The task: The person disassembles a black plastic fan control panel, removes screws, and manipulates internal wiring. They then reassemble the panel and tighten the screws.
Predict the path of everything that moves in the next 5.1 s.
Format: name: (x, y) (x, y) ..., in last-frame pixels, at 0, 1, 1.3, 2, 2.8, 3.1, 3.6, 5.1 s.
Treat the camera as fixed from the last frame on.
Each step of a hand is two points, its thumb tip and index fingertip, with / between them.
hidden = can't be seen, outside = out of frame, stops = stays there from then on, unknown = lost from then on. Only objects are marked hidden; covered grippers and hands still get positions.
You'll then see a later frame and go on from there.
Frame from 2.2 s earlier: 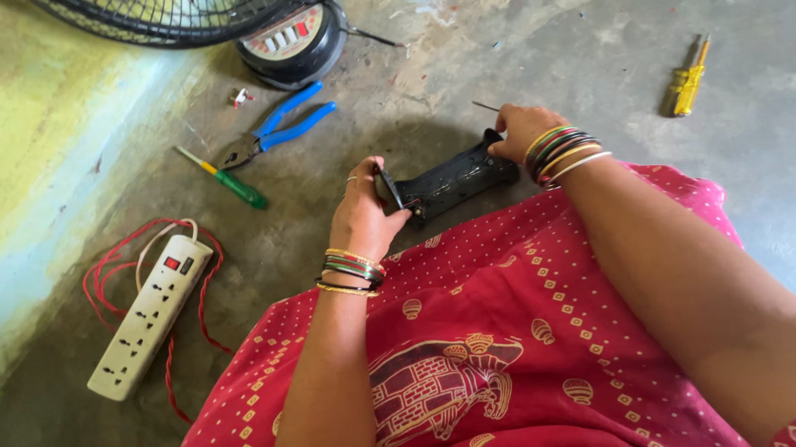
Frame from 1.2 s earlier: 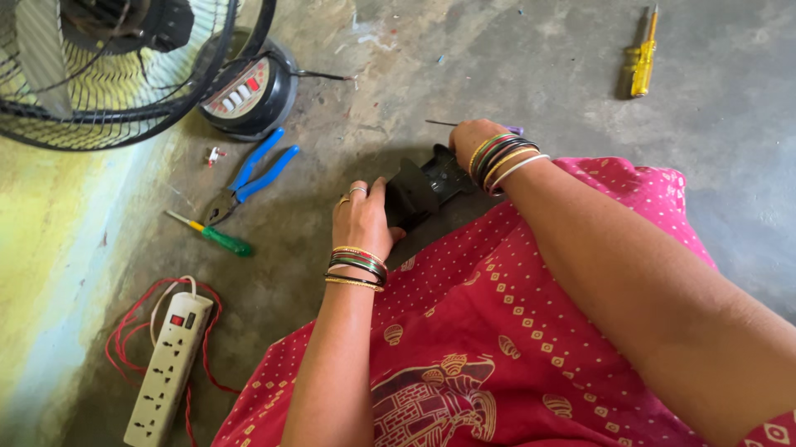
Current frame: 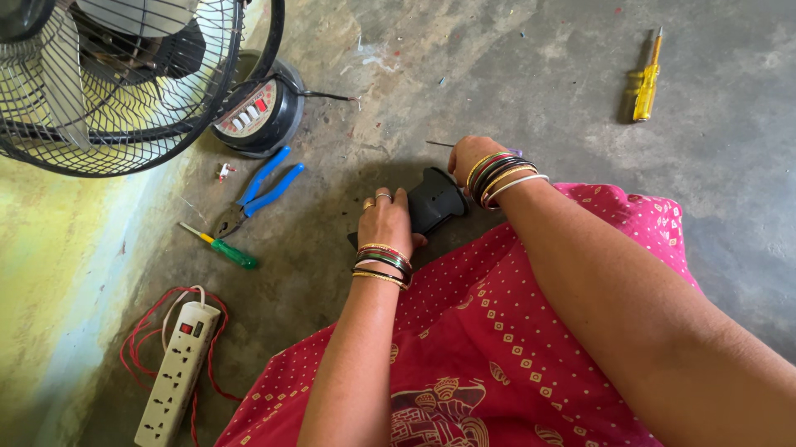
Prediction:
black plastic panel housing: (413, 214) (414, 211) (393, 177) (301, 229) (306, 220) (334, 235) (345, 225) (350, 246)
left hand: (418, 245)/(399, 194) (425, 241)/(404, 191) (345, 214)/(287, 199) (289, 241)/(296, 223) (301, 217)/(309, 210) (325, 226)/(328, 216) (362, 250)/(308, 218) (341, 258)/(332, 233)
right hand: (467, 186)/(452, 172) (446, 189)/(450, 176) (439, 162)/(444, 154) (357, 234)/(361, 199) (330, 282)/(318, 192) (328, 208)/(334, 150) (366, 191)/(370, 179) (391, 257)/(349, 210)

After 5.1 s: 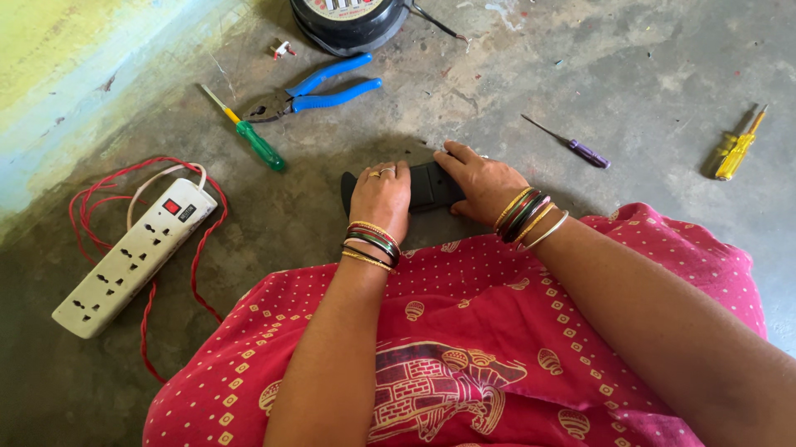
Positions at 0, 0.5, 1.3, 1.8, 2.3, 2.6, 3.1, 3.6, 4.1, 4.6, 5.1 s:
black plastic panel housing: (417, 189) (416, 187) (409, 178) (348, 165) (349, 162) (365, 161) (399, 169) (419, 179) (420, 182) (423, 188) (421, 189)
left hand: (397, 198)/(401, 170) (393, 204)/(394, 172) (395, 201)/(390, 167) (351, 195)/(325, 156) (355, 194)/(325, 156) (369, 192)/(338, 155) (391, 199)/(372, 159) (407, 208)/(396, 167) (408, 209)/(398, 170) (401, 198)/(402, 175) (399, 193)/(400, 176)
right hand: (456, 213)/(439, 152) (453, 214)/(435, 153) (494, 145)/(492, 117) (533, 130)/(530, 118) (452, 171)/(436, 140) (433, 179)/(413, 156) (483, 155)/(474, 155) (503, 165)/(491, 158) (495, 166)/(492, 155) (473, 179)/(478, 168) (456, 170)/(454, 164)

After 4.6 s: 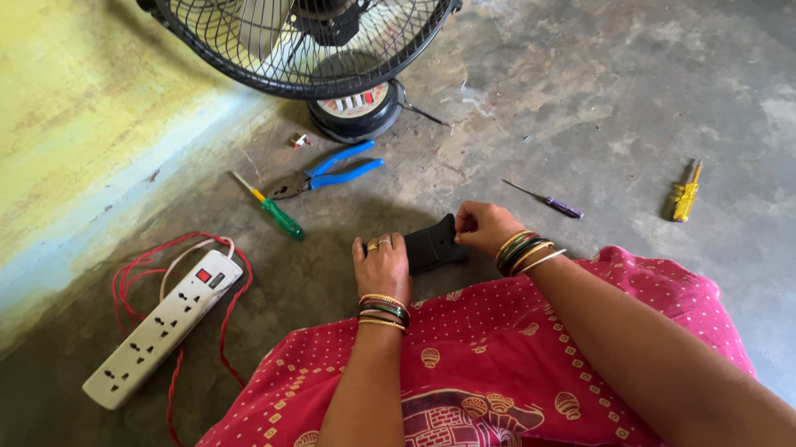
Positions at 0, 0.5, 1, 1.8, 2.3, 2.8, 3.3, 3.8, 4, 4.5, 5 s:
black plastic panel housing: (414, 250) (413, 250) (411, 249) (384, 242) (390, 251) (393, 263) stops
left hand: (395, 259)/(395, 238) (393, 255)/(394, 239) (391, 257)/(391, 237) (391, 265)/(361, 242) (352, 241)/(356, 219) (388, 251)/(398, 237) (399, 290)/(392, 232) (420, 286)/(414, 245) (422, 284)/(412, 245) stops
right hand: (459, 239)/(462, 229) (443, 232)/(441, 227) (470, 216)/(470, 210) (468, 230)/(470, 225) (463, 225)/(462, 221) (458, 226)/(454, 224) (451, 243)/(443, 237) (444, 246)/(437, 238) (443, 242)/(442, 239) (435, 256)/(429, 251) (433, 256)/(432, 248)

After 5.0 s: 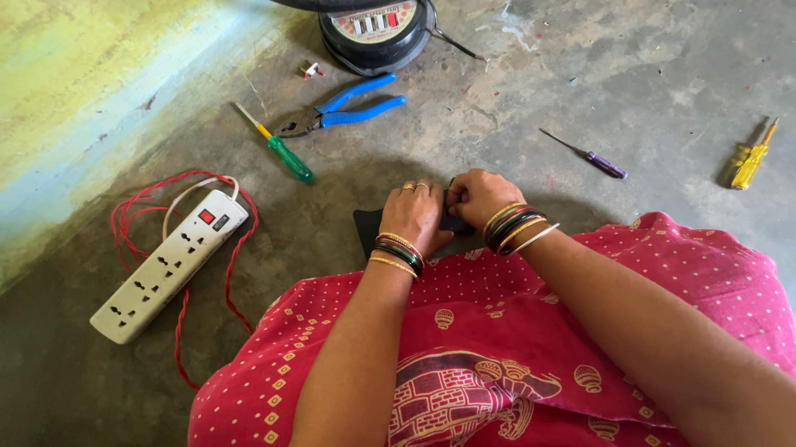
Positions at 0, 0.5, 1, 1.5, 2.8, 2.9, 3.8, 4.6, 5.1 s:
black plastic panel housing: (415, 221) (417, 222) (417, 222) (419, 215) (343, 148) (342, 150) (347, 152) (348, 162) (348, 161)
purple-handled screwdriver: (585, 154) (585, 154) (585, 154) (585, 154) (458, 155) (444, 142) (439, 153) (433, 157) (432, 155)
left hand: (447, 236)/(436, 199) (448, 237)/(437, 200) (447, 237)/(437, 201) (446, 245)/(429, 180) (359, 171)/(333, 113) (361, 171)/(337, 112) (352, 155)/(340, 114) (349, 163)/(344, 126) (349, 163)/(345, 126)
right hand: (455, 209)/(454, 201) (457, 210)/(456, 203) (457, 212)/(459, 202) (507, 174)/(511, 164) (457, 164)/(447, 145) (460, 161)/(442, 138) (452, 169)/(432, 146) (446, 169)/(466, 163) (450, 169)/(452, 150)

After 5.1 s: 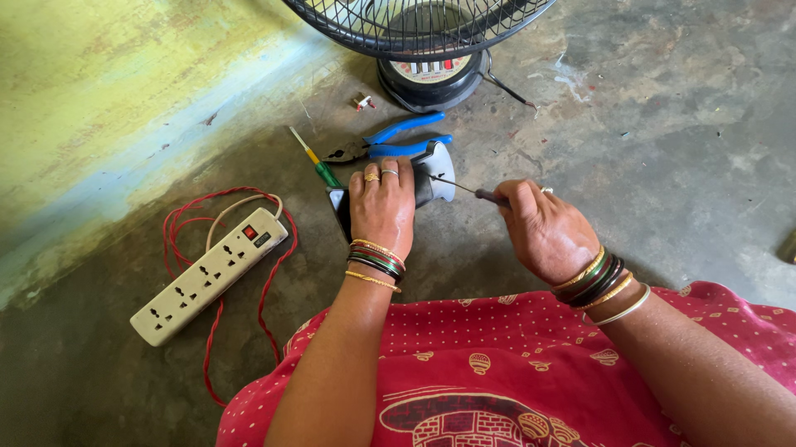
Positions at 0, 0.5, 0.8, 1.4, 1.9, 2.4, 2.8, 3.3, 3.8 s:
black plastic panel housing: (397, 190) (401, 188) (400, 193) (397, 194) (399, 195) (408, 205) (414, 214) stops
purple-handled screwdriver: (484, 195) (485, 191) (488, 192) (486, 197) (483, 197) (485, 208) (487, 223) (485, 223) (496, 213)
left hand: (397, 192)/(399, 156) (402, 194)/(405, 161) (402, 195)/(402, 160) (402, 196)/(398, 162) (403, 196)/(399, 162) (411, 206)/(414, 185) (420, 205)/(421, 191) stops
right hand: (500, 210)/(505, 192) (500, 204)/(510, 183) (510, 205)/(512, 194) (495, 200)/(518, 197) (506, 205)/(507, 198) (507, 215)/(495, 200) (501, 229)/(502, 226) (484, 238)/(494, 218) (487, 200)/(501, 205)

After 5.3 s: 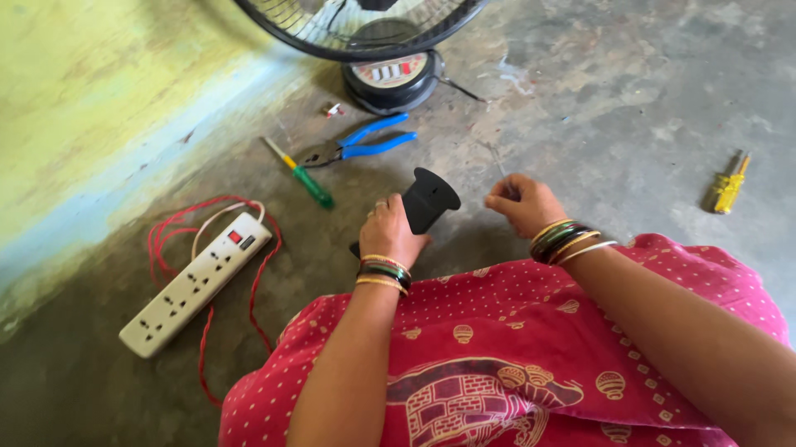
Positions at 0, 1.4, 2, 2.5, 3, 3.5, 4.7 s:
black plastic panel housing: (405, 221) (429, 219) (421, 224) (422, 228) (414, 224) (406, 239) (395, 233)
purple-handled screwdriver: (510, 181) (483, 206) (482, 200) (482, 202) (494, 195) (489, 196) (463, 225)
left hand: (427, 239)/(398, 204) (426, 248)/(407, 172) (431, 257)/(418, 204) (439, 250)/(424, 195) (431, 242)/(415, 194) (433, 253)/(409, 211) (421, 247)/(414, 199)
right hand: (485, 197)/(491, 198) (473, 225)/(455, 222) (470, 212)/(459, 202) (468, 207)/(454, 199) (488, 195)/(472, 186) (487, 199)/(470, 187) (469, 230)/(458, 223)

